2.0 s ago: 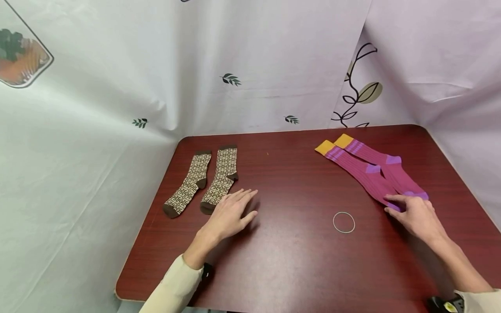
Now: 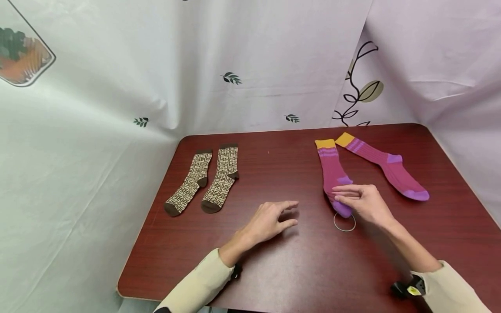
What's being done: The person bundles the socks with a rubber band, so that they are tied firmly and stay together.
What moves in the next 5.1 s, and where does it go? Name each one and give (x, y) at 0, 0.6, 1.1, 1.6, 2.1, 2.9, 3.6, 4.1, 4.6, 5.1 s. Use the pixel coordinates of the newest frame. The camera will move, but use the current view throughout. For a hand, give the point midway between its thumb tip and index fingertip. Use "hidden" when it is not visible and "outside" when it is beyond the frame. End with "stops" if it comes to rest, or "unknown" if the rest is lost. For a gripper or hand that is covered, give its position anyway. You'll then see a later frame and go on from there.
magenta sock with yellow cuff: (333, 176) (323, 181) (321, 183) (320, 184) (318, 185) (318, 185) (316, 186) (314, 186) (312, 187) (308, 189)
left hand: (296, 214) (301, 216) (300, 216) (300, 213) (297, 209) (292, 211) (288, 211) (284, 212) (277, 211) (268, 210)
right hand: (333, 195) (309, 203) (304, 206) (302, 204) (302, 205) (300, 206) (309, 191) (326, 167) (338, 155) (335, 158)

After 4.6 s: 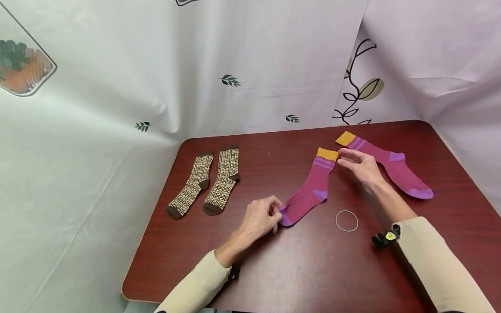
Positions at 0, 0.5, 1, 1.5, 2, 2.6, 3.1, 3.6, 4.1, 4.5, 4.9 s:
magenta sock with yellow cuff: (312, 188) (309, 190) (307, 189) (308, 189) (306, 194) (301, 201) (298, 207) stops
left hand: (277, 212) (269, 212) (268, 212) (267, 212) (264, 210) (254, 204) (247, 199) (245, 201) stops
right hand: (339, 155) (336, 157) (335, 157) (334, 157) (335, 161) (339, 170) (342, 185) (344, 193) stops

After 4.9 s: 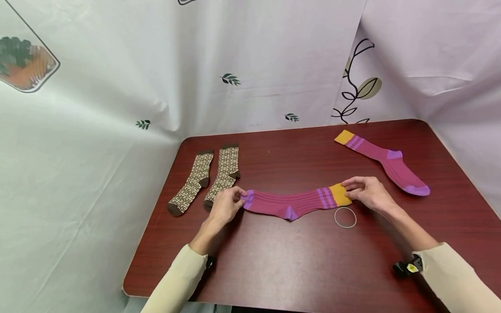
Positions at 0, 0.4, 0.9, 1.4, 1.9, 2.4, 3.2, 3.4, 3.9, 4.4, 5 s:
magenta sock with yellow cuff: (388, 159) (388, 159) (388, 159) (388, 159) (388, 159) (388, 159) (385, 162) (384, 163) (378, 165) (372, 170) (368, 173)
left hand: (242, 200) (242, 196) (239, 184) (249, 177) (258, 176) (272, 180) (298, 192) (304, 195) (316, 206) (333, 209) (351, 206)
right hand: (343, 191) (345, 188) (348, 178) (357, 167) (380, 159) (402, 157) (407, 169) (401, 171) (388, 178) (382, 184) (378, 190)

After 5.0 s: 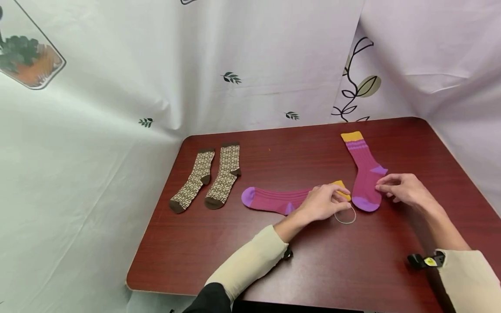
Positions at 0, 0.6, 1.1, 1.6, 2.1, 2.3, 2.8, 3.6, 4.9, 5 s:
magenta sock with yellow cuff: (368, 170) (368, 170) (368, 170) (367, 171) (366, 171) (367, 172) (373, 171) (373, 174) (331, 180) (329, 181)
left hand: (350, 202) (355, 204) (357, 201) (358, 204) (356, 205) (356, 205) (361, 201) (350, 194) (292, 193) (288, 194)
right hand: (378, 187) (380, 157) (370, 144) (365, 140) (362, 143) (364, 143) (378, 139) (385, 133) (369, 145) (367, 147)

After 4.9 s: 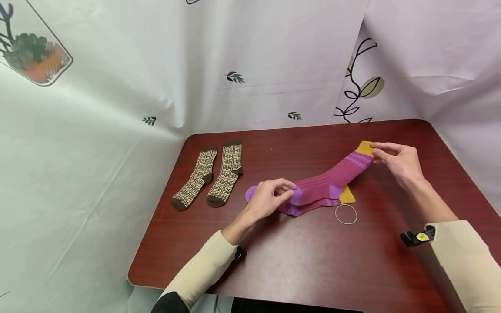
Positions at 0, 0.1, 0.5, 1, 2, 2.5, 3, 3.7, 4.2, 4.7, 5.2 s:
magenta sock with yellow cuff: (333, 180) (330, 181) (317, 187) (307, 192) (298, 195) (298, 197) stops
left hand: (293, 192) (289, 193) (273, 193) (258, 192) (245, 188) (247, 191) (249, 193) (248, 197) (249, 198) (267, 186) (305, 195)
right hand: (371, 146) (369, 148) (364, 159) (355, 169) (350, 183) (349, 187) (344, 194) (346, 194) (347, 194) (343, 173) (327, 163)

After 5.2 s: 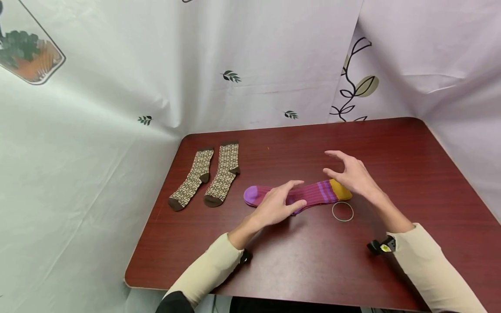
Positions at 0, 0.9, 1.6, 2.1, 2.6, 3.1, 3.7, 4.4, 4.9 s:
brown patterned sock: (226, 172) (226, 172) (226, 172) (226, 172) (225, 172) (226, 174) (231, 179) (234, 181) (234, 183)
left hand: (303, 193) (277, 187) (226, 189) (214, 195) (210, 194) (208, 196) (207, 203) (204, 205) (200, 198)
right hand: (324, 161) (276, 163) (246, 156) (234, 155) (230, 163) (233, 168) (245, 158) (252, 159) (254, 160)

